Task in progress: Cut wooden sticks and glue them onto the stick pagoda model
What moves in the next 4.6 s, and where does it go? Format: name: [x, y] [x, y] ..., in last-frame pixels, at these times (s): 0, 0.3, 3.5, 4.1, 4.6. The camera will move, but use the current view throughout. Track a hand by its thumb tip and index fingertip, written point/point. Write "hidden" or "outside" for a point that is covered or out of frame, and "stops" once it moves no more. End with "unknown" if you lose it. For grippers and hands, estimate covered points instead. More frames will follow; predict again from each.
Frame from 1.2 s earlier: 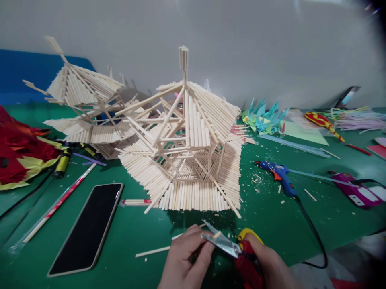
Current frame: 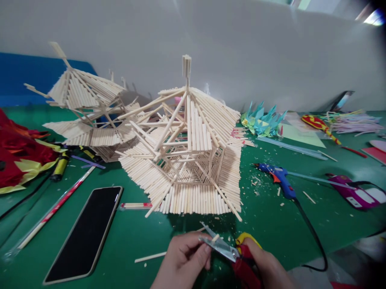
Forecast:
red and yellow scissors: [239, 258] [237, 257] hidden hidden [245, 274]
short wooden stick: [213, 241] [212, 245] [219, 265] [213, 257] [215, 253]
left hand: [215, 243]/[221, 257] [213, 249]/[218, 266] [216, 274]/[224, 281] [217, 264]/outside [214, 262]/[224, 266]

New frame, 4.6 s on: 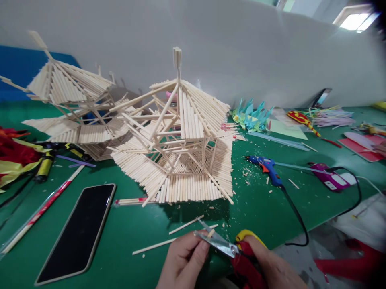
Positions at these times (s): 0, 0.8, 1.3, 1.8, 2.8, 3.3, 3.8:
red and yellow scissors: [238, 254] [235, 254] [232, 254] [230, 253] [229, 247] [229, 253] [231, 244]
short wooden stick: [209, 236] [210, 236] [209, 234] [208, 232] [210, 227] [209, 229] [204, 223]
right hand: [241, 280]/[235, 257] [236, 268]/[231, 257] unknown

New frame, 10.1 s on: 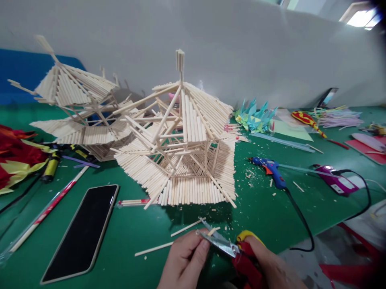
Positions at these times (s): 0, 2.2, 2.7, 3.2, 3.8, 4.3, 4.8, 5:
red and yellow scissors: [238, 252] [236, 252] [235, 252] [235, 251] [228, 238] [229, 237] [228, 234] [228, 234]
short wooden stick: [210, 234] [211, 240] [212, 240] [211, 235] [204, 225] [203, 223] stops
left hand: [209, 242]/[216, 256] [212, 246]/[220, 260] [214, 247]/[220, 260] [211, 236]/[213, 255] [205, 225]/[207, 243] [204, 224]/[206, 239] [205, 219]/[205, 238] [204, 219]/[206, 238]
right hand: [240, 272]/[234, 257] [236, 272]/[235, 260] [236, 268]/[231, 249] [237, 268]/[234, 258] [237, 256]/[233, 247] [238, 255]/[233, 241] [237, 250]/[234, 239] [237, 250]/[233, 240]

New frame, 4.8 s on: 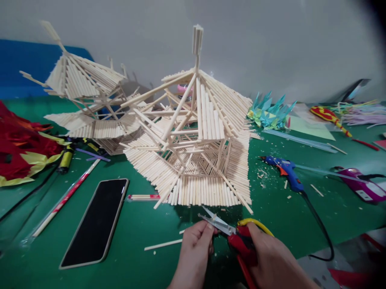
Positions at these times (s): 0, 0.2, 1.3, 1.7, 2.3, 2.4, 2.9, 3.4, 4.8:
red and yellow scissors: [238, 235] [239, 235] [246, 252] [247, 250] [249, 247] [249, 247] [249, 238] [260, 231] [270, 207]
short wooden stick: [212, 222] [213, 222] [220, 235] [221, 237] [222, 236] [222, 234] hidden hidden [189, 210]
left hand: [216, 220]/[215, 240] [215, 220]/[216, 240] [218, 237]/[218, 277] [221, 241]/[230, 247] [225, 233]/[228, 254] [225, 231]/[226, 252] [222, 226]/[222, 243] [216, 234]/[223, 234] [190, 216]/[191, 216]
right hand: [247, 253]/[244, 241] [248, 253]/[244, 242] [250, 279]/[242, 255] unknown

